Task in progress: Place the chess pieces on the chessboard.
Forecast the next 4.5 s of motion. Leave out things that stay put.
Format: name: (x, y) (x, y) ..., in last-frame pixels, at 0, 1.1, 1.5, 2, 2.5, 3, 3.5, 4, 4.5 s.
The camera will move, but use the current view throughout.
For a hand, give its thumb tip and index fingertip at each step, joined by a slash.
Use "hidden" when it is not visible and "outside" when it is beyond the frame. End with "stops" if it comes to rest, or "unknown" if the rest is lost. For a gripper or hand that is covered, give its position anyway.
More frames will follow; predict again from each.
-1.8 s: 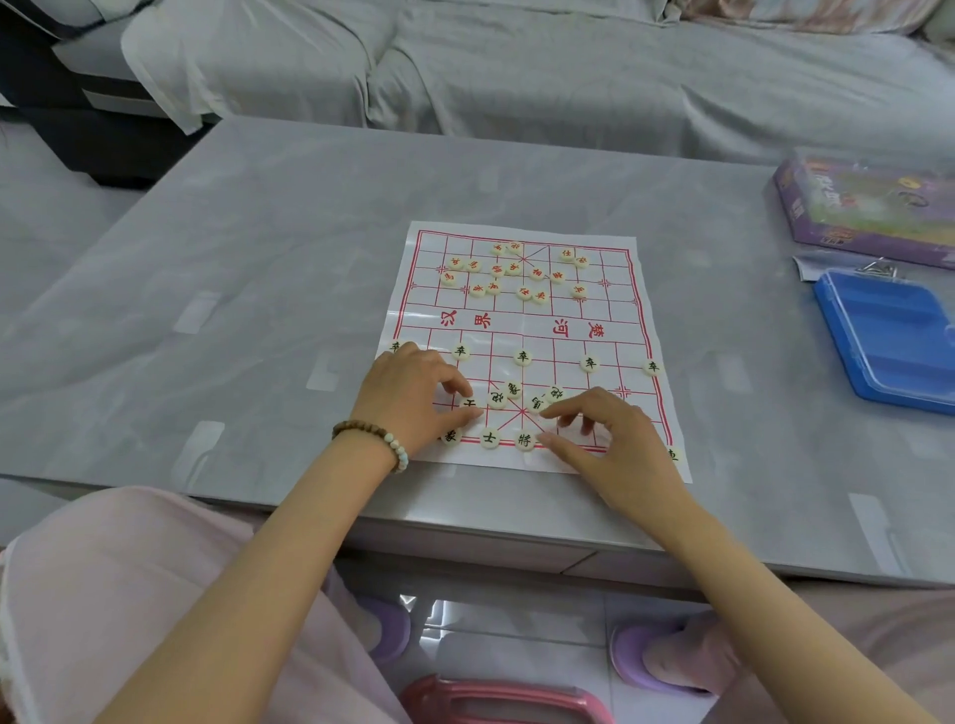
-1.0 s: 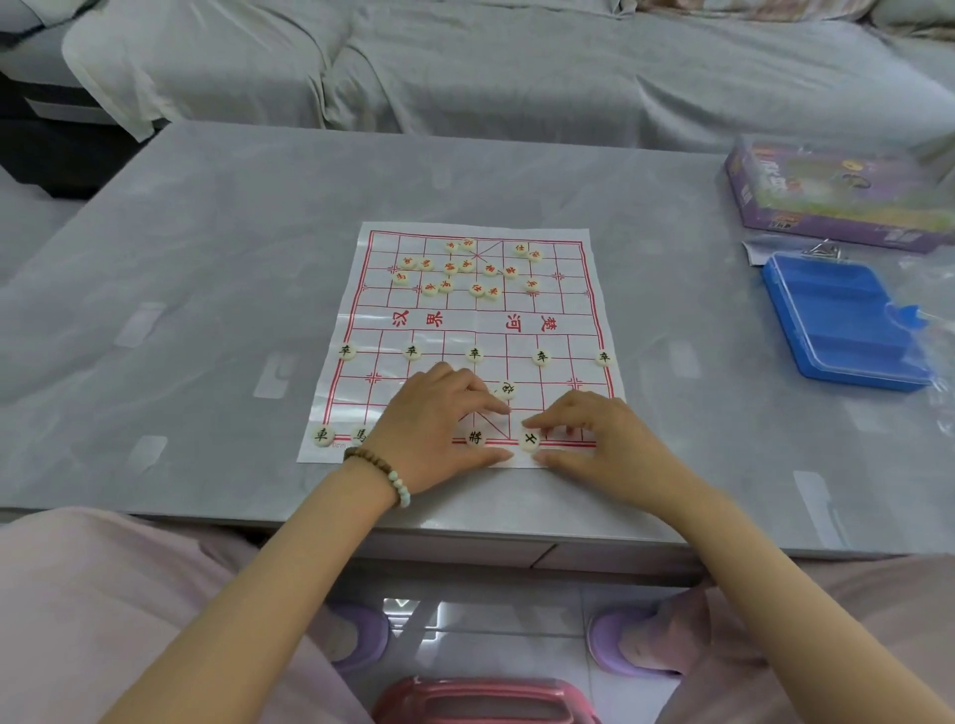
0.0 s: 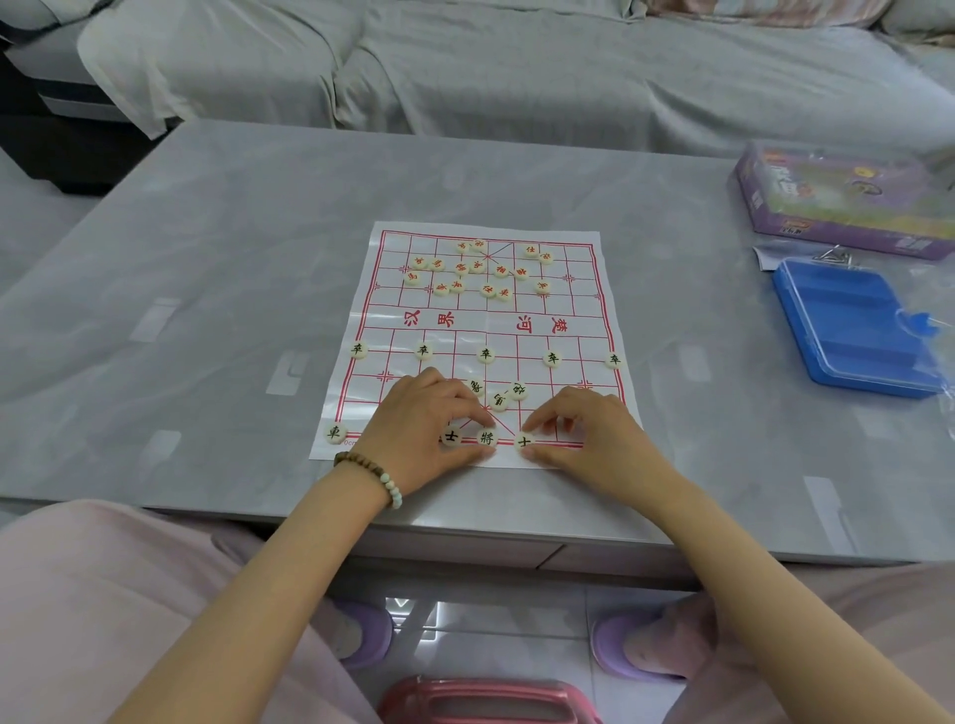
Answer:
black horse chess piece: (500, 402) (509, 386) (563, 421) (577, 395) (585, 410) (601, 437) (599, 444) hidden hidden
black elephant chess piece: (476, 387) (475, 386) (485, 376) (466, 352) (562, 444) stops
left hand: (499, 442)/(498, 415) (484, 383)/(475, 361) (498, 371)/(489, 354) (475, 353)/(464, 335) (580, 446)/(570, 424) (575, 441)/(568, 417) (575, 442)/(567, 418) (469, 390)/(462, 365) (490, 397)/(488, 377)
right hand: (520, 446)/(523, 432) (496, 392)/(498, 372) (549, 426)/(560, 406) (566, 401)/(566, 379) (581, 415)/(578, 399) (588, 439)/(588, 415) (593, 447)/(591, 423) (517, 406)/(516, 382) (507, 403)/(507, 374)

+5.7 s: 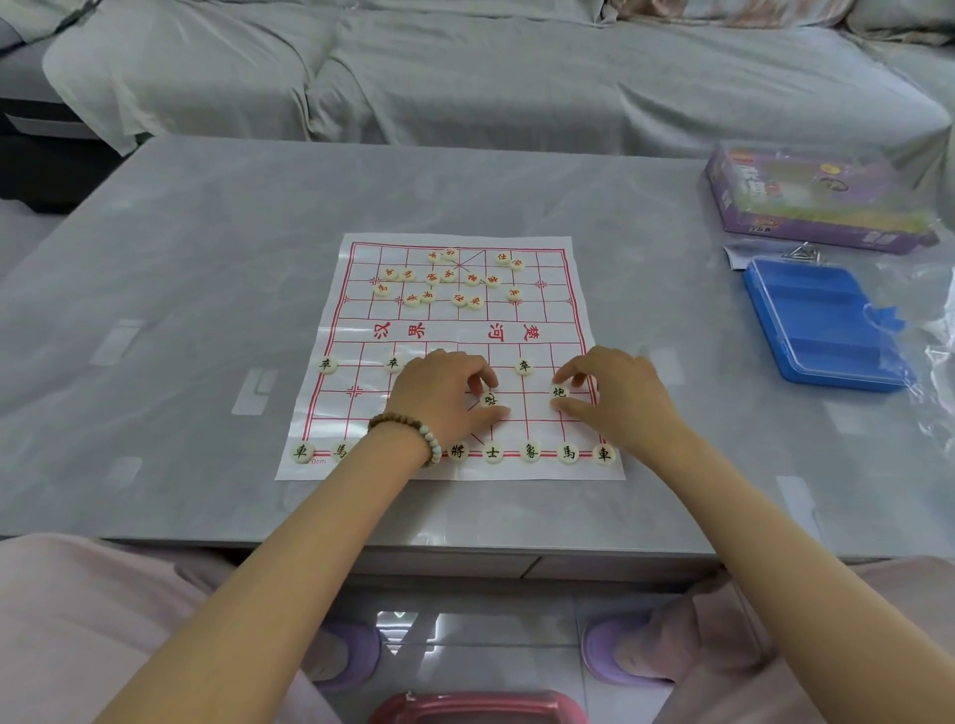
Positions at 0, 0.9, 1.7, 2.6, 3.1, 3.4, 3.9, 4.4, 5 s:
black cannon chess piece: (489, 399) (369, 381) (352, 391) stops
red soldier chess piece: (515, 294) (515, 294) (515, 294) (515, 294) (515, 294) (512, 291) (541, 292) (570, 297) (571, 299)
left hand: (514, 400)/(497, 380) (380, 384)/(378, 367) (358, 391)/(359, 362) (373, 339)/(374, 321) (420, 297)/(399, 253) (437, 305)/(435, 260) (466, 298)/(469, 273) (486, 316)/(485, 274) (483, 314)/(482, 272)
right hand: (548, 392)/(554, 372) (462, 394)/(463, 374) (430, 431)/(413, 406) (464, 360)/(449, 344) (511, 294)/(515, 274) (505, 292)/(504, 282) (527, 297)/(538, 286) (557, 306)/(568, 290) (564, 299)/(563, 278)

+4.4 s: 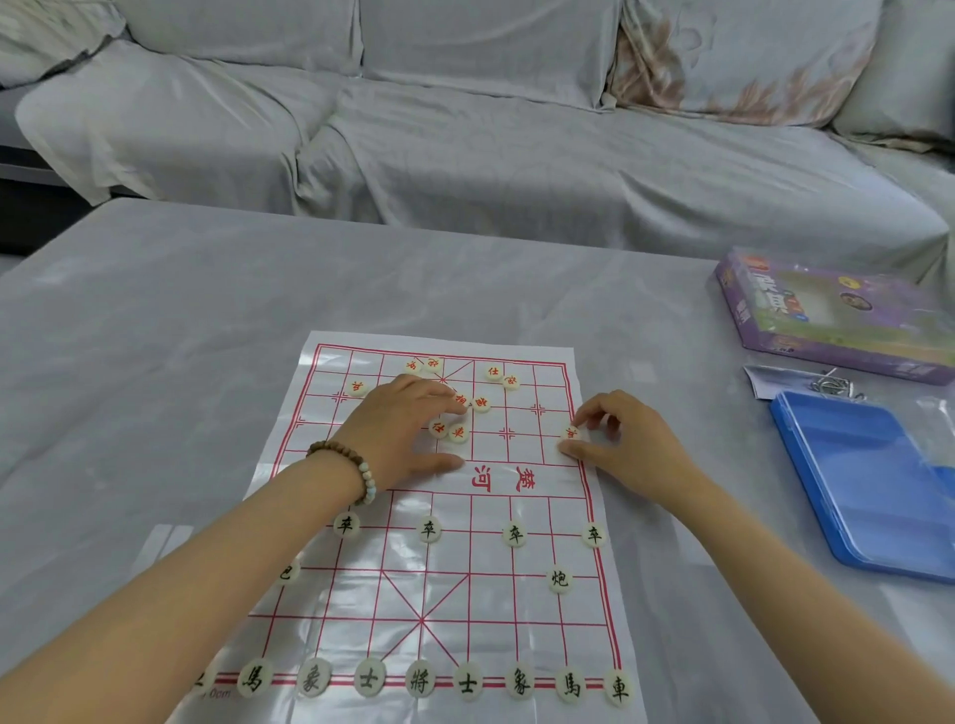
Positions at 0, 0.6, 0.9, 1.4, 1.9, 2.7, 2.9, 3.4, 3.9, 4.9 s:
red soldier chess piece: (401, 422) (401, 422) (401, 422) (401, 422) (410, 434) (510, 432) (510, 429) hidden hidden hidden
red soldier chess piece: (385, 424) (385, 424) (385, 424) (385, 424) (385, 424) (385, 424) (385, 424) (383, 424) (379, 403) (378, 404)
left hand: (470, 454)/(472, 396) (466, 453)/(469, 394) (437, 443)/(441, 389) (382, 440)/(379, 401) (426, 435)/(417, 412) (465, 429)/(464, 386) (421, 426)/(419, 382) (394, 422)/(384, 402) (387, 401)/(377, 374) (368, 411)/(364, 386)
right hand: (558, 441)/(571, 420) (566, 434)/(566, 407) (502, 424)/(502, 401) (431, 427)/(435, 408) (471, 397)/(476, 374) (505, 434)/(505, 413) (502, 430)/(501, 414) (462, 419)/(466, 399) (443, 391)/(450, 378) (429, 426)/(436, 403)

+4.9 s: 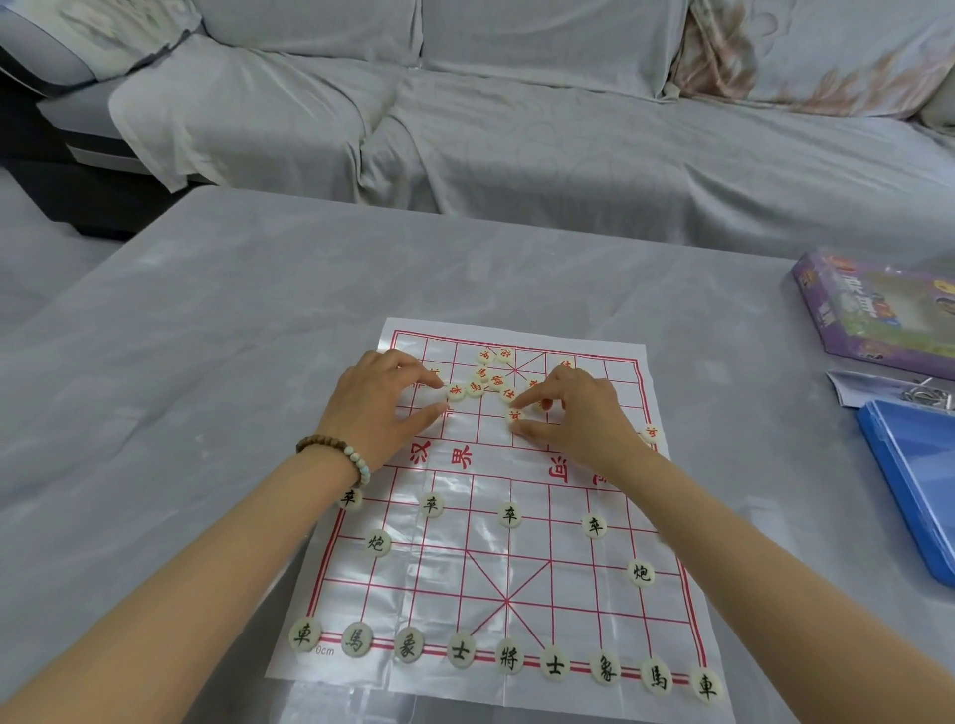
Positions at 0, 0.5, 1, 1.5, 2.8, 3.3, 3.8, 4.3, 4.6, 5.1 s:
red soldier chess piece: (455, 391) (455, 391) (451, 399) (446, 407) hidden hidden (447, 410) stops
red soldier chess piece: hidden hidden (427, 409) hidden (384, 398) stops
red cannon chess piece: (583, 375) (583, 375) (583, 375) (583, 375) (583, 375) (583, 375) (583, 374) (583, 373) (611, 394) hidden
left hand: (448, 397)/(443, 373) (438, 391)/(433, 353) (438, 418)/(434, 395) (460, 415)/(446, 382) (356, 376)/(379, 349) (358, 373)/(378, 347) (362, 361)/(378, 349) (481, 357)/(485, 349) (487, 362)/(491, 355) (477, 361)/(479, 355)
right hand: (504, 415)/(509, 393) (509, 400)/(511, 383) (494, 397)/(497, 382) (499, 398)/(503, 387) (366, 391)/(380, 381) (365, 394)/(380, 385) (459, 349)/(463, 346) (580, 379)/(575, 366) (602, 400)/(607, 388) (593, 387)/(596, 375)

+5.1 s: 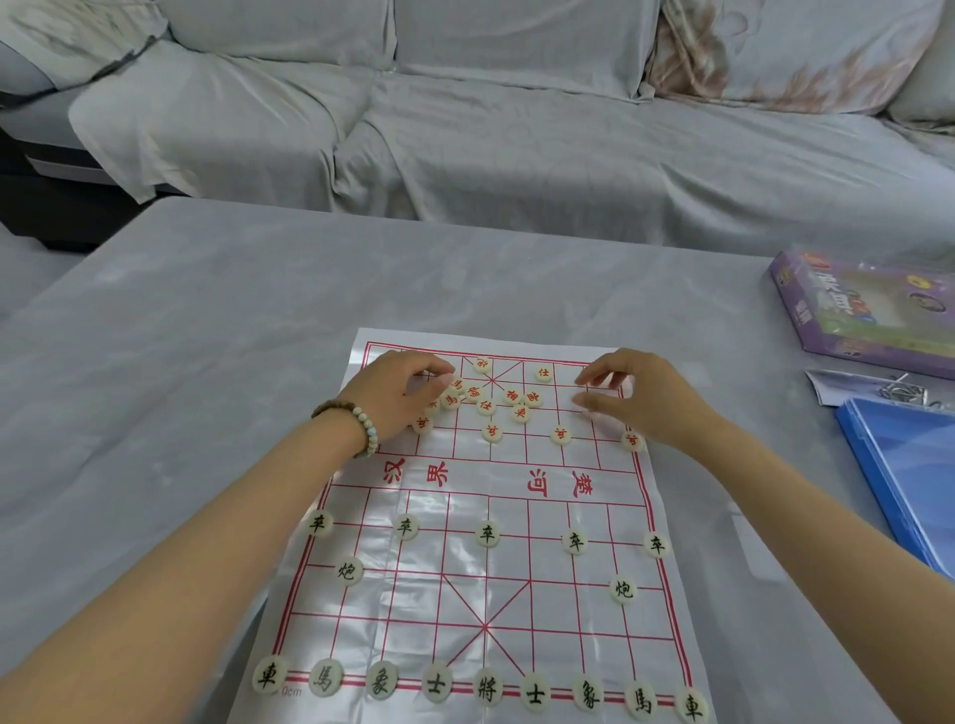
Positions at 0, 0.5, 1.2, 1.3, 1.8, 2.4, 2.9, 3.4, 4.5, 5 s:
red cannon chess piece: (482, 364) (482, 364) (487, 371) (487, 370) (484, 365) (396, 394) (392, 396) hidden hidden hidden
red chariot chess piece: hidden hidden hidden hidden hidden hidden hidden (478, 390) (478, 395) (509, 362)
left hand: (451, 373)/(455, 366) (452, 399)/(450, 373) (507, 393)/(497, 350) (511, 388)/(502, 347) (376, 349)/(392, 346) (352, 351)/(385, 353) (355, 353)/(384, 353) (427, 357)/(433, 349) (484, 402)/(477, 379) (517, 363)/(500, 347)
right hand: (572, 396)/(574, 383) (511, 413)/(506, 385) (525, 390)/(528, 357) (530, 381)/(532, 355) (471, 359)/(489, 363) (381, 384)/(398, 379) (378, 388)/(393, 381) (549, 342)/(544, 336) (508, 409)/(520, 395) (523, 348)/(517, 368)

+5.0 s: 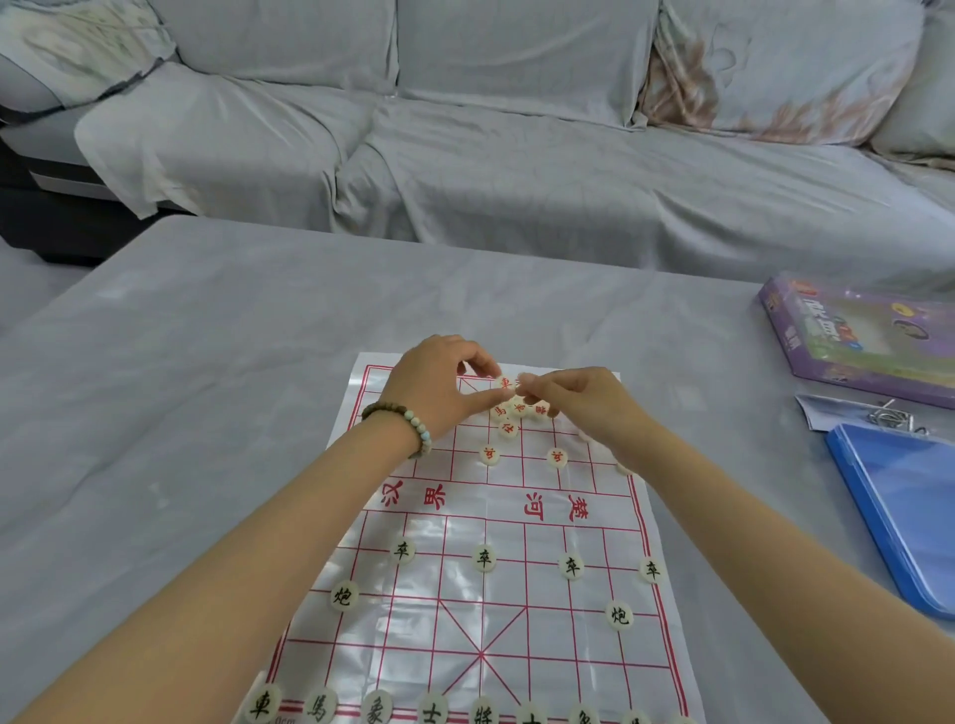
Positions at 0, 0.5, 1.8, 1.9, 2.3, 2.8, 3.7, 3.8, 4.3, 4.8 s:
red chariot chess piece: (507, 385) (626, 376) (611, 389) stops
red chariot chess piece: hidden hidden (542, 411) (542, 411) (542, 411) (518, 402) (383, 378) (385, 376) (377, 373) (372, 370)
left hand: (515, 387)/(499, 371) (563, 385)/(549, 364) (522, 359)/(536, 372) (520, 357)/(532, 373) (484, 390)/(484, 368) (469, 380)/(473, 369) (383, 376)/(370, 358) (397, 373)/(378, 362) (391, 368)/(370, 359) (378, 369)/(369, 359)
right hand: (521, 373)/(515, 391) (628, 372)/(626, 374) (607, 390)/(610, 383) (607, 389)/(610, 382) (572, 392)/(573, 375) (506, 411)/(517, 397) (410, 362)/(402, 349) (422, 361)/(414, 349) (432, 374)/(419, 365) (430, 380)/(420, 366)

